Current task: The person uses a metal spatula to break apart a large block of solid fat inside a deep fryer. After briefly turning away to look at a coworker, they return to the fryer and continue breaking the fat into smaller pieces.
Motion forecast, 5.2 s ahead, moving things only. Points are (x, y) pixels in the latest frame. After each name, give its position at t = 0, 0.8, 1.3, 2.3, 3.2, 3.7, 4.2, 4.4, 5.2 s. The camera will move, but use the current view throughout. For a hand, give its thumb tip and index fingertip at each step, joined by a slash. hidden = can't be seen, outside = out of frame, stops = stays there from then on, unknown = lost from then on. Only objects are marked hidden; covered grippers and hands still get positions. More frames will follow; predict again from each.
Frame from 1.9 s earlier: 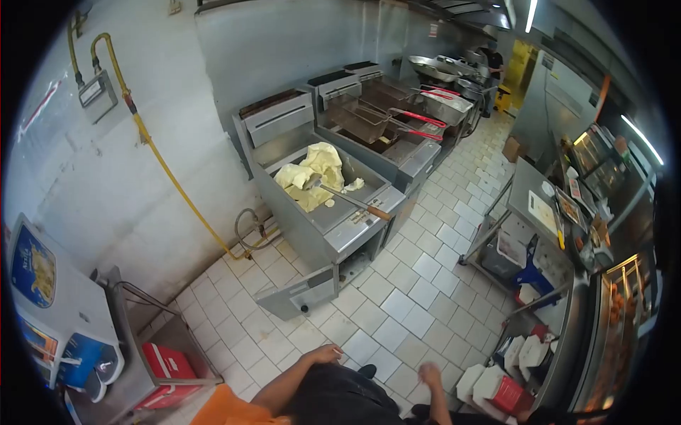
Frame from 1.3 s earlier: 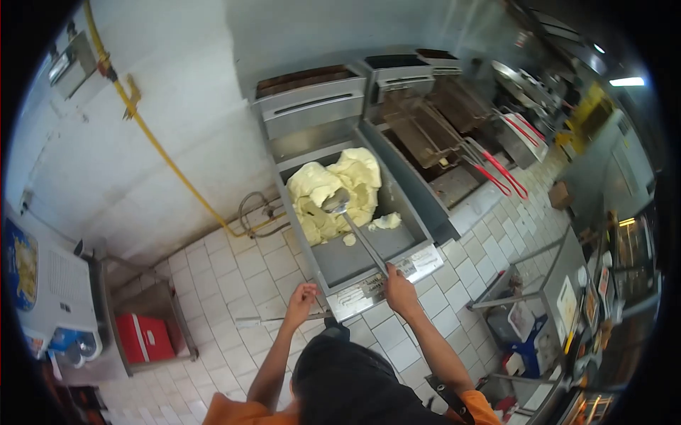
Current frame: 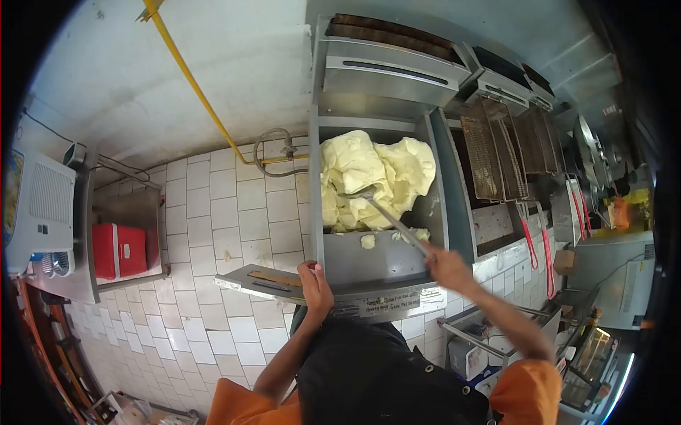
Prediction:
long metal spatula with wooden handle: (400, 226) (418, 248) (381, 261) (409, 224) (447, 253) (455, 237) (457, 218) (433, 213) (430, 240)
right hand: (426, 261)/(423, 239) (454, 282)/(450, 261) (396, 301)/(399, 280) (411, 236)/(410, 236) (453, 308)/(460, 285) (476, 287)/(476, 267) (481, 244)/(473, 232) (445, 238)/(444, 226) (436, 281)/(440, 265)

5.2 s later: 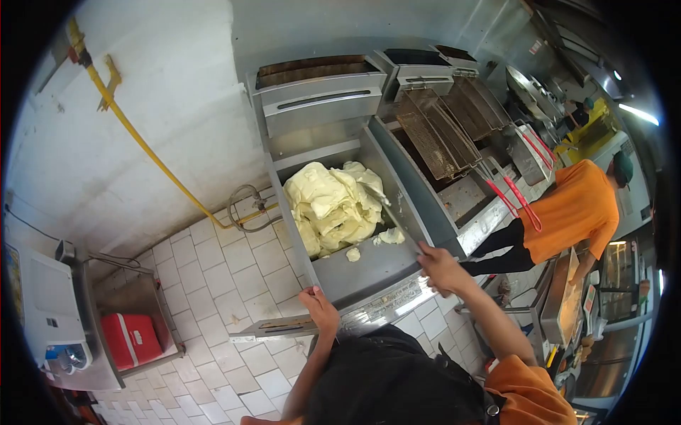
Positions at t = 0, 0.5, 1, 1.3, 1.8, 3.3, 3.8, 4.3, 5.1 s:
long metal spatula with wooden handle: (400, 226) (393, 186) (384, 208) (381, 217) (406, 225) hidden hidden hidden (451, 196)
large block of pale yellow fat: (333, 206) (277, 188) (338, 174) (374, 201) (423, 219) (330, 170) (319, 321) (319, 321) (386, 232)
right hand: (420, 258)/(419, 244) (419, 191)/(419, 194) (372, 207)/(376, 202) (377, 236)/(378, 229) (393, 263)/(393, 248) (386, 210)/(392, 211) unknown

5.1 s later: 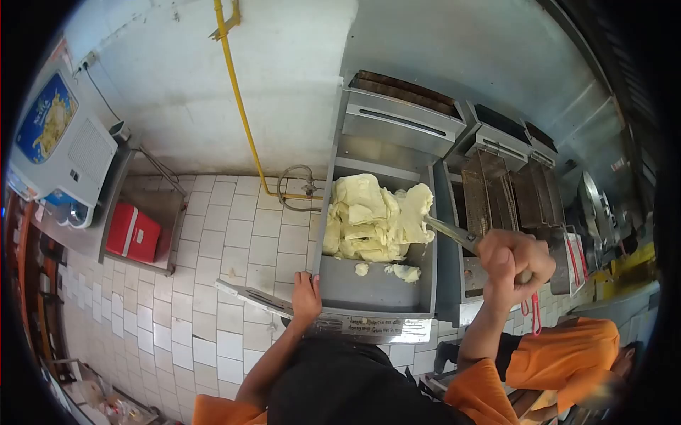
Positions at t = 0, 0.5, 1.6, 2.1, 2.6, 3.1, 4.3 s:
long metal spatula with wooden handle: (452, 232) (391, 240) (416, 250) (410, 210) (410, 203) (414, 242) (384, 148)
large block of pale yellow fat: (372, 218) (360, 213) (346, 248) (350, 228) (365, 209) (372, 221) (357, 191)
right hand: (495, 245)/(508, 271) (373, 242)/(385, 248) (419, 274)/(427, 288) (418, 198)/(429, 208) (405, 200)/(412, 205) (408, 249)/(418, 257) (420, 107)/(428, 124)

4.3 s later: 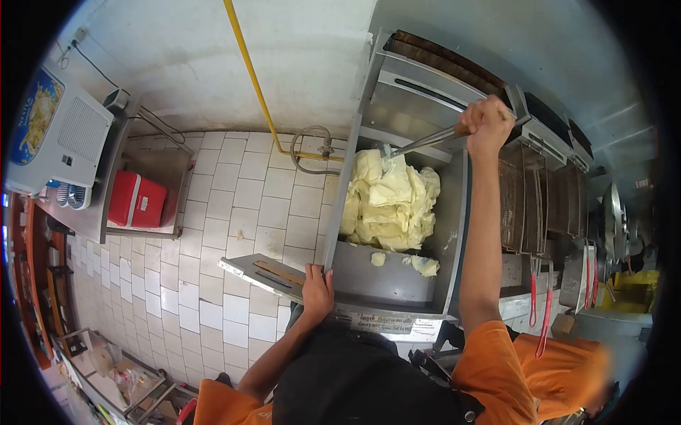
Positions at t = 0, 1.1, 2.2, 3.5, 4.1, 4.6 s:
long metal spatula with wooden handle: (428, 141) (425, 209) (371, 179) (368, 200) (343, 254) (392, 304)
large block of pale yellow fat: (389, 201) (382, 246) (403, 203) (383, 240) (396, 227) (401, 278)
right hand: (481, 97)/(488, 121) (466, 208)/(474, 232) (357, 179)/(368, 191) (382, 181)/(398, 201) (326, 269)/(338, 276) (408, 327)/(418, 340)

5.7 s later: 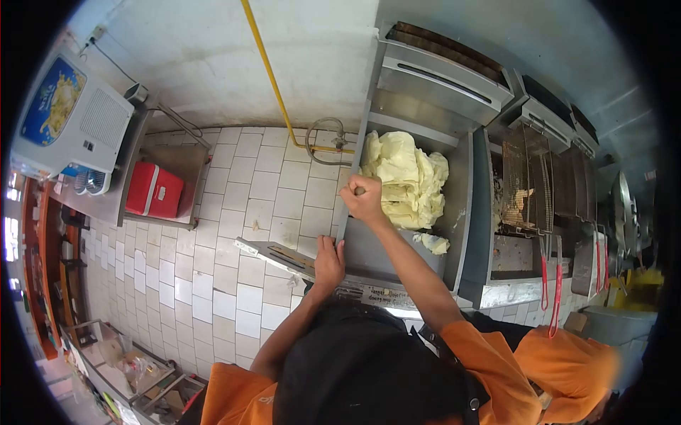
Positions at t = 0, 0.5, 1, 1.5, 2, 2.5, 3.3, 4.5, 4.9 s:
long metal spatula with wooden handle: (360, 188) (366, 179) (427, 125) (393, 150) (377, 209) (384, 224) (359, 192) (420, 249) (452, 284)
right hand: (345, 187)/(358, 195) (371, 151)/(389, 164) (465, 86)/(482, 110) (401, 145)/(410, 157) (365, 226)/(380, 235) (389, 245)/(404, 257) (344, 196)/(358, 202) (444, 288)/(448, 284) (499, 338)/(495, 319)

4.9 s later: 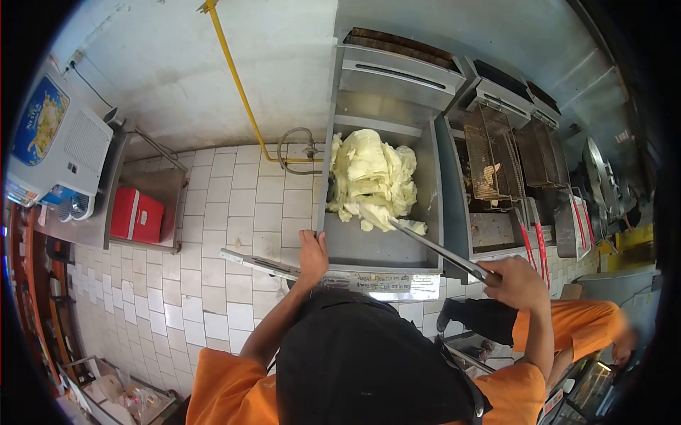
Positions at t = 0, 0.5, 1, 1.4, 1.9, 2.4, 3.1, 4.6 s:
long metal spatula with wooden handle: (431, 245) (415, 248) (431, 238) (413, 274) (393, 252) (402, 257) (477, 270) (484, 228)
right hand: (491, 288)/(481, 271) (462, 287)/(452, 270) (484, 300)/(479, 274) (470, 322)/(457, 295) (425, 300)/(420, 274) (434, 312)/(429, 286) (472, 332)/(484, 308) (490, 262)/(490, 244)

